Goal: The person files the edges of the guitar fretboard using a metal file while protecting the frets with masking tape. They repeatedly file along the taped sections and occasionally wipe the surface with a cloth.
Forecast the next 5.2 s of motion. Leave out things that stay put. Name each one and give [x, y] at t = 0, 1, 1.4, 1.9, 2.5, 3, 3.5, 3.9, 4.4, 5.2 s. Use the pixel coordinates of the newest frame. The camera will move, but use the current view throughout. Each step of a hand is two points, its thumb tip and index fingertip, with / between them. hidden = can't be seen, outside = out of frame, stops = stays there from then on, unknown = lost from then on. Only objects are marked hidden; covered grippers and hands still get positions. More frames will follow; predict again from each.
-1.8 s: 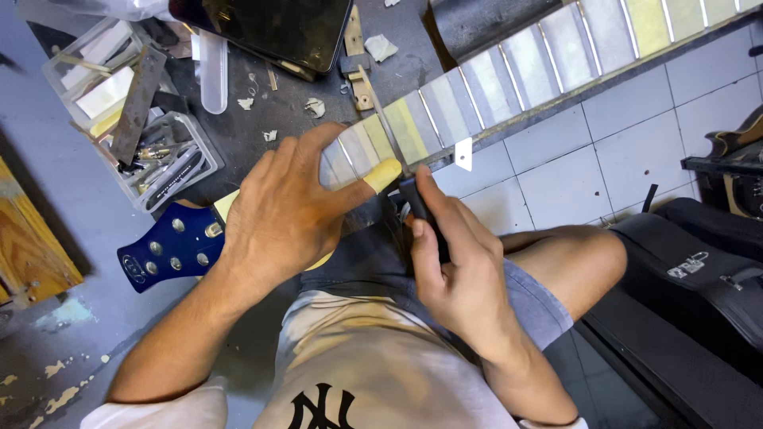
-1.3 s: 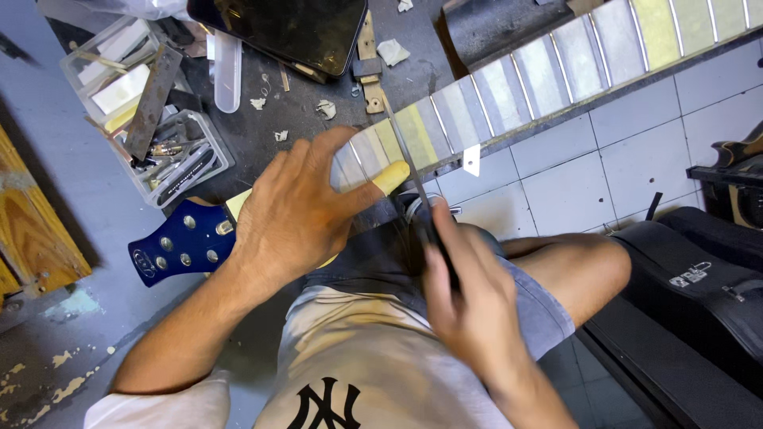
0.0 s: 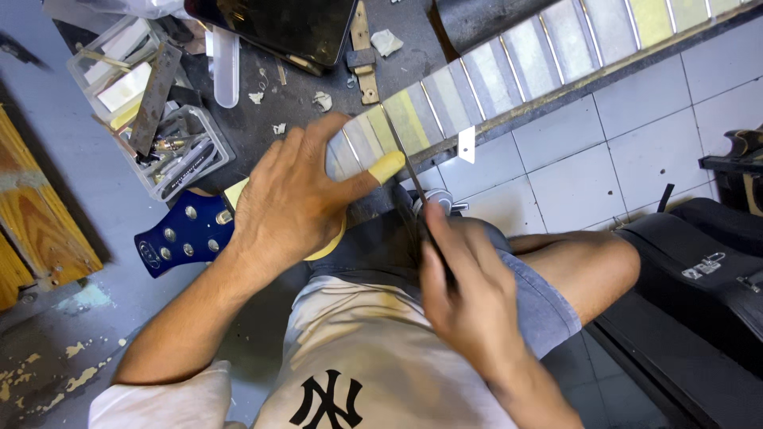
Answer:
metal file with black and blue handle: [423, 200] [483, 239] [443, 222] [435, 226] [436, 225] [435, 226] [421, 199] [416, 187] [419, 194] [408, 166]
left hand: [334, 196]/[382, 170] [378, 183]/[355, 145] [356, 183]/[368, 183] [333, 188]/[373, 176] [331, 188]/[381, 170] [341, 181]/[365, 186] [331, 189]/[385, 164] [336, 184]/[387, 158] [333, 183]/[385, 157] [347, 181]/[372, 166]
right hand: [432, 251]/[434, 209] [484, 286]/[504, 244] [456, 274]/[464, 226] [447, 270]/[447, 224] [451, 275]/[450, 237] [453, 275]/[446, 237] [433, 251]/[434, 210] [430, 243]/[433, 202] [430, 250]/[425, 210] [419, 240]/[421, 187]

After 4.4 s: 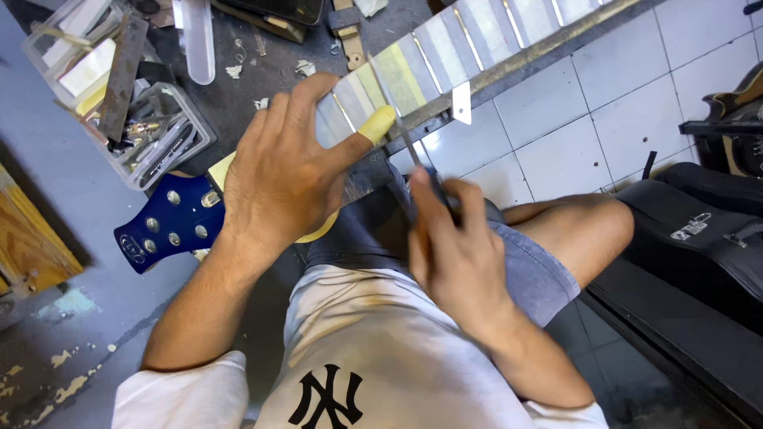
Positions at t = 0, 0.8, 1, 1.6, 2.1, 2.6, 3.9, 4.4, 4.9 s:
metal file with black and blue handle: [416, 161] [404, 132] [406, 157] [397, 122] [434, 189] [436, 194] [399, 119] [423, 136] [400, 217]
roll of yellow masking tape: [306, 213] [306, 213] [306, 213] [306, 213] [306, 213] [306, 213] [306, 213] [306, 213] [229, 159]
left hand: [325, 157]/[379, 123] [339, 153]/[365, 134] [345, 140]/[356, 145] [325, 160]/[372, 126] [332, 163]/[380, 125] [326, 168]/[371, 143] [329, 158]/[381, 118] [337, 163]/[361, 141] [337, 171]/[364, 144]
right hand: [431, 220]/[425, 176] [419, 210]/[418, 153] [423, 207]/[416, 159] [422, 187]/[423, 133] [455, 231]/[451, 191] [455, 234]/[451, 194] [429, 178]/[424, 128] [448, 182]/[441, 136] [421, 250]/[404, 213]

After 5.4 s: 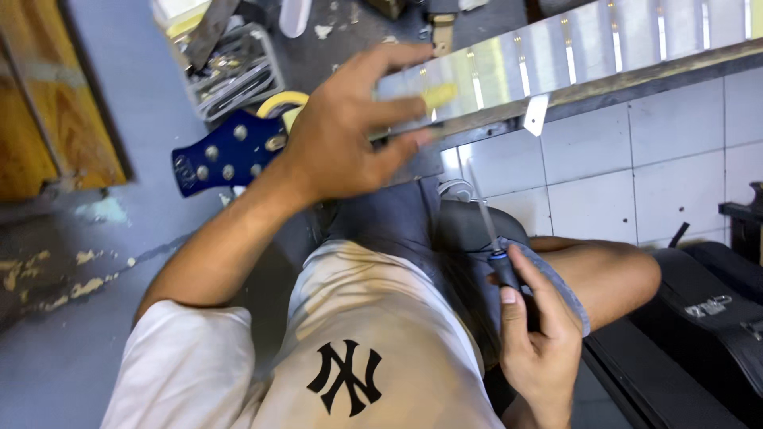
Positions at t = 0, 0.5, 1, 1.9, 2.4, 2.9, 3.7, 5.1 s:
metal file with black and blue handle: [494, 241] [471, 247] [454, 237] [394, 160] [400, 187] [405, 213] [398, 164] [424, 247]
guitar with blue headstock and taped fretboard: [498, 72] [542, 69] [538, 61] [541, 52] stops
left hand: [426, 129]/[424, 114] [332, 136]/[328, 127] [366, 145]/[352, 132] [341, 136]/[367, 133] [340, 139]/[370, 131] [331, 138]/[369, 132] [333, 137]/[350, 137] [344, 137]/[343, 136]
right hand: [511, 287]/[514, 250] [475, 300]/[490, 257] [452, 295]/[475, 248] [398, 216]/[403, 164] [399, 235]/[410, 193] [403, 249]/[410, 209] [400, 218]/[411, 171] [423, 296]/[445, 253]

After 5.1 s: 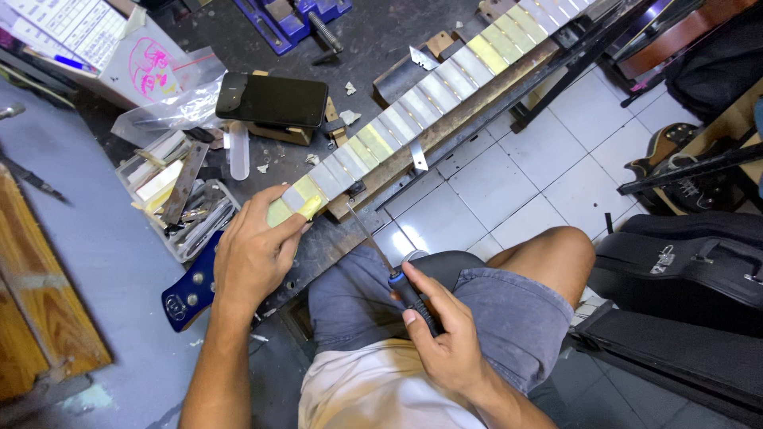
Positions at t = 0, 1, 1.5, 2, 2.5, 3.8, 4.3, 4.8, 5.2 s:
metal file with black and blue handle: [391, 269] [388, 269] [384, 274] [384, 273] [385, 273] [375, 274] stops
right hand: [410, 309]/[408, 267] [402, 302]/[398, 265] [398, 303]/[391, 267] [399, 304]/[393, 267] [398, 303]/[392, 267] [387, 305]/[383, 268] stops

